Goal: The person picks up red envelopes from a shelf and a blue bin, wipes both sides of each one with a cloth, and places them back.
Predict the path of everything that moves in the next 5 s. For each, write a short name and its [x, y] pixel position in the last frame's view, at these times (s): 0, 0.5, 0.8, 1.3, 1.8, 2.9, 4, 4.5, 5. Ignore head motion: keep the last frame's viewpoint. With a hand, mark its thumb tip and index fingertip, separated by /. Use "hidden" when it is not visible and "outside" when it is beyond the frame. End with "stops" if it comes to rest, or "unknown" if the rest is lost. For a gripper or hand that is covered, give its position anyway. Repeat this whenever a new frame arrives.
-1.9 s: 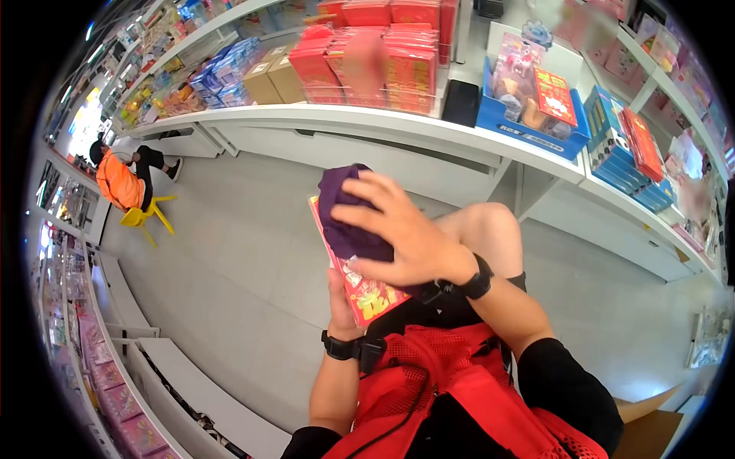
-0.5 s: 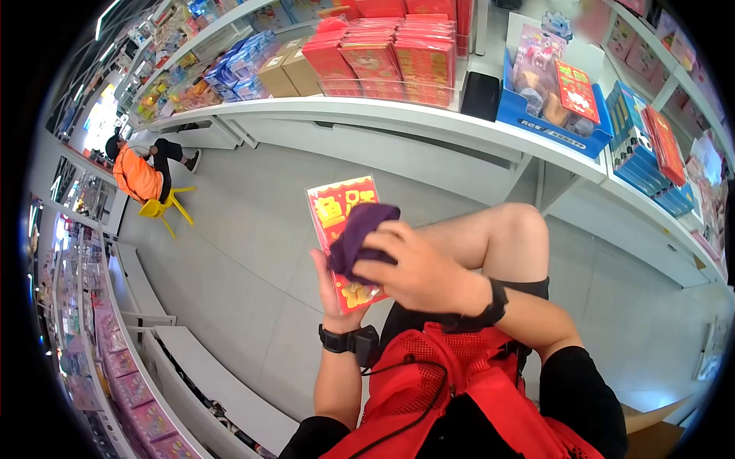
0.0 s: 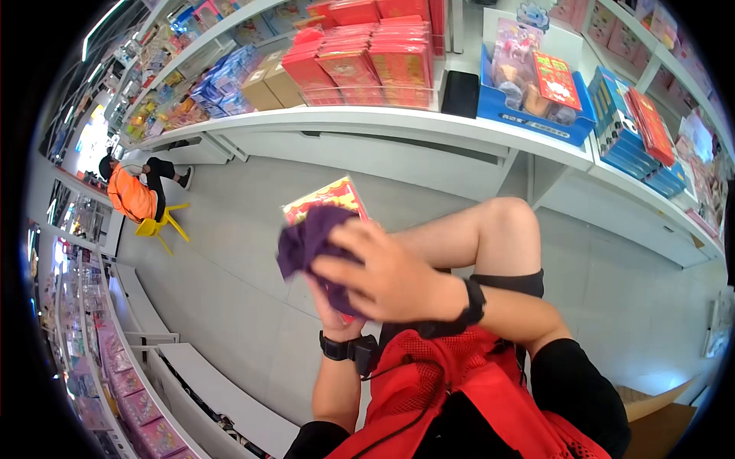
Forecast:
purple cloth: [316, 247] [412, 264] [363, 300] [360, 252] [358, 249] [462, 275] [605, 296] [610, 291] [620, 277]
red envelope pack with large yellow characters: [331, 229] [353, 247] [352, 267] [361, 281] [357, 294] [344, 234] [562, 81] stops
red envelope pack with dragon picture: [651, 126] [651, 126] [651, 126] [651, 126] [651, 126] [651, 126] [658, 128] [660, 113] [581, 249]
left hand: [296, 276]/[331, 234] [295, 259]/[308, 228] [309, 288]/[372, 238] [319, 275]/[352, 234] [320, 281]/[351, 240] [318, 232]/[370, 175] [667, 162]/[678, 136] [670, 119]/[677, 113] [579, 269]/[580, 257]
right hand: [350, 286]/[322, 265] [407, 291]/[402, 249] [393, 319]/[367, 305] [389, 280]/[364, 237] [382, 272]/[355, 230] [475, 282]/[461, 252] [607, 308]/[614, 288] [615, 301]/[622, 283] [617, 290]/[626, 262]

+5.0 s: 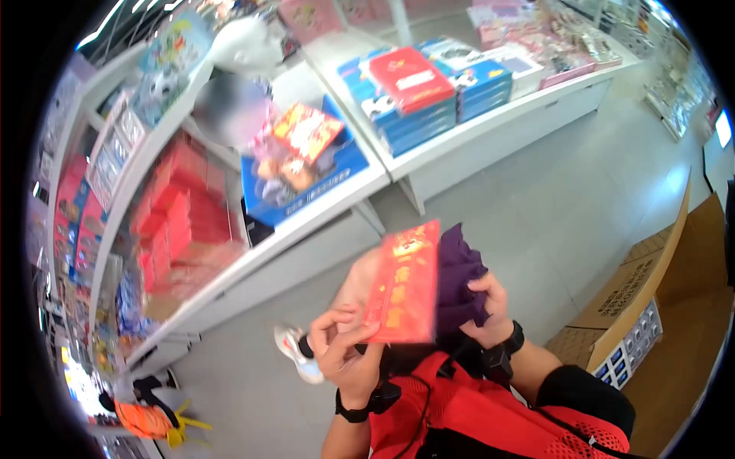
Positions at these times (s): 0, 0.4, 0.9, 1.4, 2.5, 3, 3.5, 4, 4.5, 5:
purple cloth: [459, 281] [337, 345] [304, 341] [289, 361] [291, 415] [271, 394] [308, 376] [253, 364] [251, 392] [302, 415]
red envelope pack with dragon picture: [404, 283] [291, 332] [312, 363] [303, 384] [284, 377] [282, 382] [292, 370] [292, 386] [284, 399] [254, 418]
left hand: [386, 328]/[370, 326] [305, 373]/[286, 371] [312, 397]/[289, 373] [287, 411]/[276, 396] [263, 407]/[270, 377] [261, 410]/[273, 376] [264, 396]/[257, 376] [284, 421]/[281, 380] [266, 421]/[267, 390] [238, 439]/[232, 402]
right hand: [465, 296]/[456, 260] [348, 346]/[324, 324] [304, 349]/[292, 321] [302, 367]/[280, 354] [323, 422]/[295, 424] [299, 402]/[270, 396] [310, 380]/[295, 363] [262, 373]/[241, 353] [260, 401]/[236, 382] [305, 415]/[285, 404]

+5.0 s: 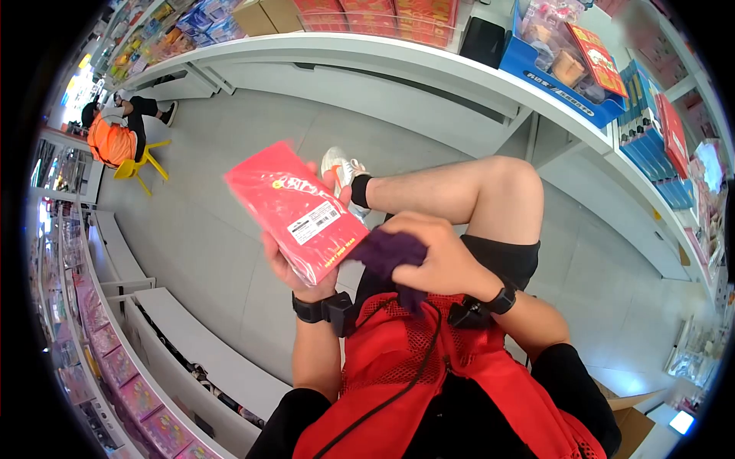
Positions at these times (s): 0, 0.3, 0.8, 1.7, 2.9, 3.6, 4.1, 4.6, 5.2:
purple cloth: [393, 259] [409, 246] [478, 239] [618, 182] [690, 176] [678, 194] [685, 189] [694, 191] [452, 297]
red envelope pack with dragon picture: [296, 211] [324, 201] [404, 197] [597, 56] stops
red envelope pack with gold pattern and barcode: hidden hidden hidden hidden [703, 126] [674, 122] [680, 115] [674, 106] [306, 199]
plain red envelope pack with white label: [673, 135] [673, 135] [673, 135] [673, 135] [696, 124] [666, 120] hidden hidden [670, 125]
left hand: [254, 228]/[286, 167] [352, 232]/[292, 168] [444, 202]/[378, 155] [466, 226]/[454, 186] [476, 230]/[481, 219] unknown
right hand: [396, 262]/[382, 228] [410, 253]/[405, 218] [468, 251]/[481, 227] [635, 163]/[624, 157] [709, 162]/[710, 166] [681, 156]/[693, 163] [685, 156]/[707, 152] [703, 150]/[708, 152] [438, 268]/[447, 235]

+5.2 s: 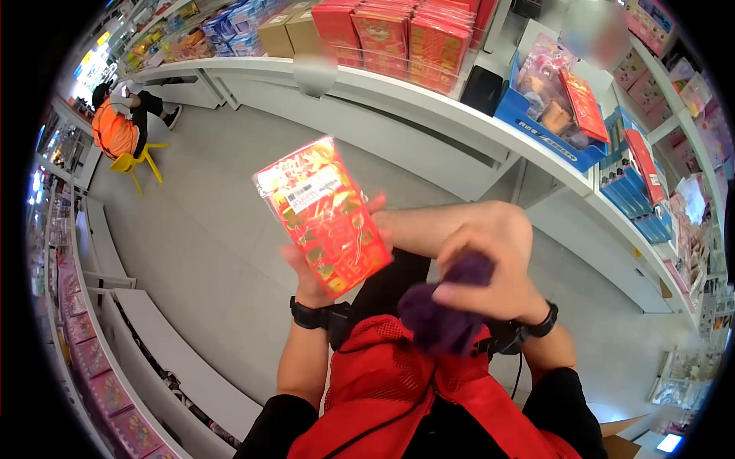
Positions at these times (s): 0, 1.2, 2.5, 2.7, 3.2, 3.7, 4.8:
purple cloth: [448, 308] [352, 242] [384, 265] [404, 220] [381, 256] [361, 284] [452, 280]
red envelope pack with gold pattern and barcode: [324, 217] [350, 204] [373, 271] [385, 275] [367, 256] [329, 232] [381, 207]
left hand: [279, 246]/[354, 185] [318, 229]/[366, 210] [360, 264]/[383, 237] [381, 286]/[392, 245] [362, 283]/[375, 227] [296, 265]/[349, 213] [392, 245]/[347, 168]
right hand: [437, 283]/[445, 256] [363, 275]/[345, 236] [384, 280]/[377, 247] [397, 236]/[398, 200] [385, 275]/[377, 243] [373, 310]/[356, 284] [448, 285]/[454, 231]

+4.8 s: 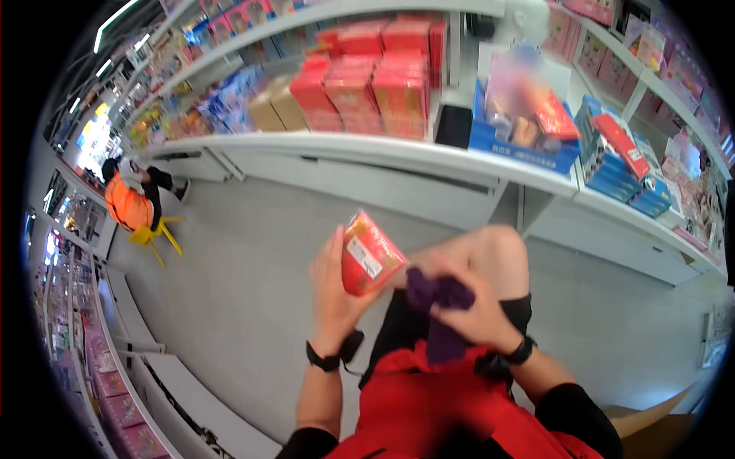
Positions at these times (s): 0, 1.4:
purple cloth: [439, 304] [595, 215]
red envelope pack with gold pattern and barcode: [370, 254] [560, 150]
left hand: [387, 284]/[335, 227] [417, 252]/[419, 233]
right hand: [437, 309]/[431, 261] [581, 184]/[593, 185]

